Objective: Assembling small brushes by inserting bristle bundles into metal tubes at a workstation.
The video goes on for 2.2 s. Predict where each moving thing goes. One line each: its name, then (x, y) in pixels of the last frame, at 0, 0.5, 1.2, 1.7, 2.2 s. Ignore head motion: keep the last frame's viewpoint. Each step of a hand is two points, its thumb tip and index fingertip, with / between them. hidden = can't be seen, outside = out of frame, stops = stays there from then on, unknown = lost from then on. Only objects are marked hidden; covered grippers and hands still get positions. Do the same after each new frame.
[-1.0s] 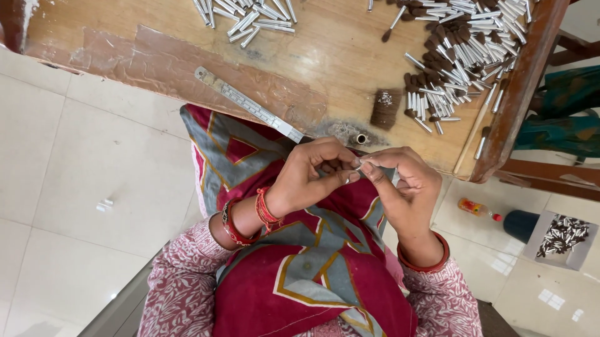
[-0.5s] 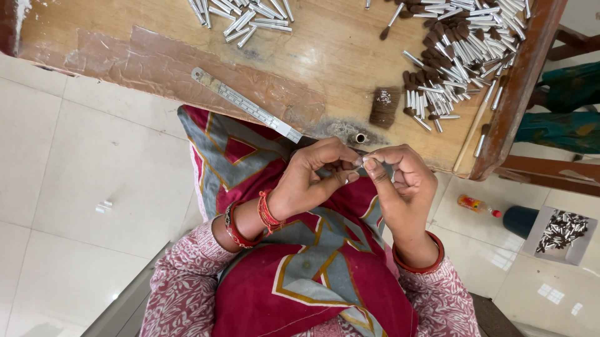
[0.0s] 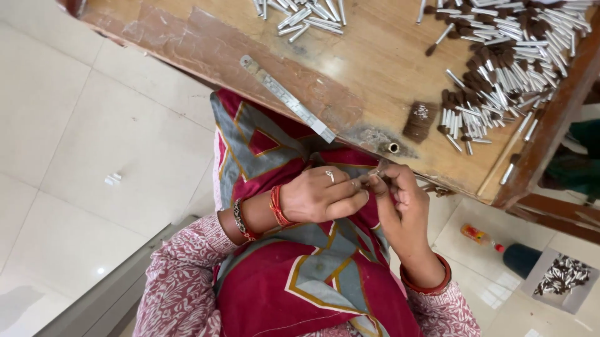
small brush with silver tube and brown bristles: (367, 179) (338, 156) (339, 153) (518, 112) hidden
left hand: (347, 198)/(363, 188) (295, 142)/(308, 125) (307, 147)/(315, 129) (389, 125)/(392, 110) (414, 127)/(419, 120)
right hand: (371, 182)/(374, 178) (344, 165)/(345, 153) (344, 167)/(344, 154) (503, 112)/(517, 103) (431, 168)/(420, 147)

